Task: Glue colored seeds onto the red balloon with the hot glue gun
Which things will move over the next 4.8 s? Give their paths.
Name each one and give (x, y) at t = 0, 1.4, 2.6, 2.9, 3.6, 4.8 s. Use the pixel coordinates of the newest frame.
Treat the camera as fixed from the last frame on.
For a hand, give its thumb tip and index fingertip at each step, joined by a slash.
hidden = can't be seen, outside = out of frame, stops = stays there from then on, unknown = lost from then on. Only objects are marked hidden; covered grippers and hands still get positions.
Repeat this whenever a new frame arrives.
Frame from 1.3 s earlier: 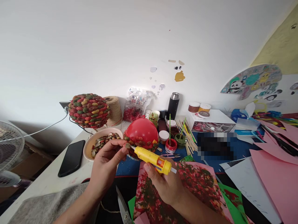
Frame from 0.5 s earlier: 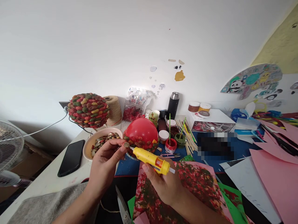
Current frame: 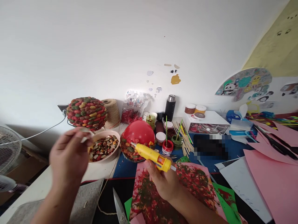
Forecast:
yellow hot glue gun: (153, 157) (169, 145) (161, 149) (161, 150) (162, 150) (168, 147)
red balloon partly covered with seeds: (138, 139) (138, 139) (138, 139) (138, 139) (142, 134) (139, 140)
left hand: (87, 132)/(82, 133) (142, 141)/(143, 139) (140, 140)/(138, 142) (140, 141)/(138, 142) (141, 141)/(140, 142) (135, 147)/(130, 129)
right hand: (146, 159)/(148, 173) (167, 147)/(153, 159) (156, 152)/(151, 166) (156, 153)/(150, 166) (157, 153)/(149, 166) (163, 150)/(155, 161)

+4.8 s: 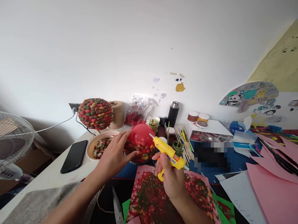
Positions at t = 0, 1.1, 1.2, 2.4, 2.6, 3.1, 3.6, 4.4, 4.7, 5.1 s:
yellow hot glue gun: (168, 152) (165, 154) (165, 154) (148, 166) (147, 166) (146, 165) (149, 164) stops
small olive-green seed shell: hidden hidden hidden hidden hidden (112, 140) (133, 165) (138, 168) (137, 170) (135, 168)
left hand: (136, 149)/(133, 131) (122, 137)/(122, 133) (119, 135)/(118, 131) (106, 143)/(108, 145) (105, 143)/(108, 143) (112, 140)/(111, 142) (130, 165)/(130, 168) (138, 169)/(136, 167) (140, 172)/(138, 170) (135, 170)/(135, 169)
right hand: (163, 153)/(155, 165) (159, 156)/(150, 164) (159, 156)/(150, 163) (141, 168)/(142, 181) (139, 168)/(142, 181) (139, 168)/(141, 180) (140, 166)/(139, 177) (139, 162)/(139, 172) (138, 164)/(137, 172) (139, 167)/(135, 172)

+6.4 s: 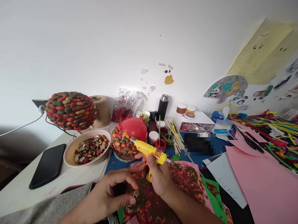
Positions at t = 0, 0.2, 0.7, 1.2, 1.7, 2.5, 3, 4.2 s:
yellow hot glue gun: (150, 151) (151, 153) (150, 156) (144, 163) (142, 164) (146, 161) (143, 153) (138, 160)
small olive-green seed shell: (136, 194) (133, 199) (114, 154) stops
left hand: (137, 198)/(137, 193) (136, 206)/(135, 201) (116, 156)/(114, 154) (116, 154)/(114, 152) stops
right hand: (148, 154)/(135, 159) (149, 155)/(135, 160) (147, 159)/(134, 168) (138, 169)/(133, 181) (135, 169)/(134, 182) (141, 164)/(139, 182) (137, 156)/(133, 173) (131, 164)/(136, 177)

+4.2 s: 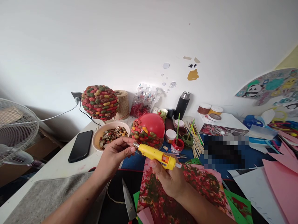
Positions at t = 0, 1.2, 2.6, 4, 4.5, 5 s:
yellow hot glue gun: (157, 156) (157, 154) (156, 154) (176, 138) (172, 141) (171, 141)
small olive-green seed shell: (135, 145) (136, 145) (133, 143) (141, 123) stops
left hand: (137, 147)/(135, 144) (137, 146)/(134, 143) (134, 144)/(131, 141) (140, 122)/(141, 123) (139, 122)/(141, 124) (141, 123)/(142, 125)
right hand: (151, 158)/(154, 172) (151, 156)/(155, 172) (150, 155)/(154, 171) (175, 138)/(164, 154) (170, 142)/(158, 155) (169, 142)/(157, 154)

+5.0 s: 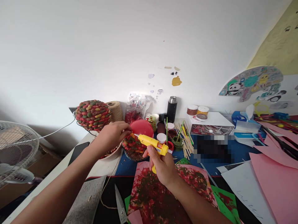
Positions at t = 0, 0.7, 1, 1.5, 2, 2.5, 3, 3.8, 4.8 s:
yellow hot glue gun: (153, 144) (154, 142) (155, 139) (149, 139) (150, 143) (150, 148) (146, 149) (153, 149) (149, 150)
paint-smeared pink paper: (171, 193) (171, 193) (170, 203) (167, 202) (155, 183) (154, 187) (156, 177) (161, 184) (161, 184)
paint-stained green paper: (226, 202) (226, 202) (226, 202) (226, 202) outside outside (176, 203) (167, 211) (167, 211)
left hand: (129, 130)/(131, 132) (133, 153)/(133, 152) outside outside outside outside outside (118, 174)/(125, 168) (99, 145)/(102, 146)
right hand: (149, 145)/(143, 157) (149, 144)/(143, 154) (151, 140)/(145, 152) (143, 141)/(138, 155) (144, 144)/(142, 158) (144, 150)/(142, 164) (141, 152)/(139, 166) (147, 150)/(141, 163) (143, 150)/(139, 164)

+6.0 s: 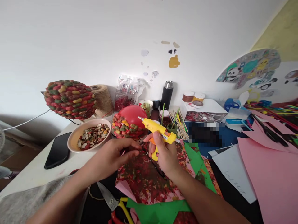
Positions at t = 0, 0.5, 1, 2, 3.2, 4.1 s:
yellow hot glue gun: (159, 130) (149, 140) (147, 141) (151, 141) (156, 135) (157, 132)
brownish-green seed shell: (141, 149) hidden hidden (113, 132) (136, 159) (136, 163)
left hand: (138, 151)/(140, 151) (133, 173)/(140, 175) (133, 172)/(141, 172) (111, 133)/(115, 128) (136, 160)/(138, 154) (134, 165)/(138, 158)
right hand: (155, 131)/(145, 143) (145, 143)/(140, 156) (142, 144)/(132, 152) (145, 144)/(136, 153) (157, 136)/(136, 138) (158, 133)/(139, 136)

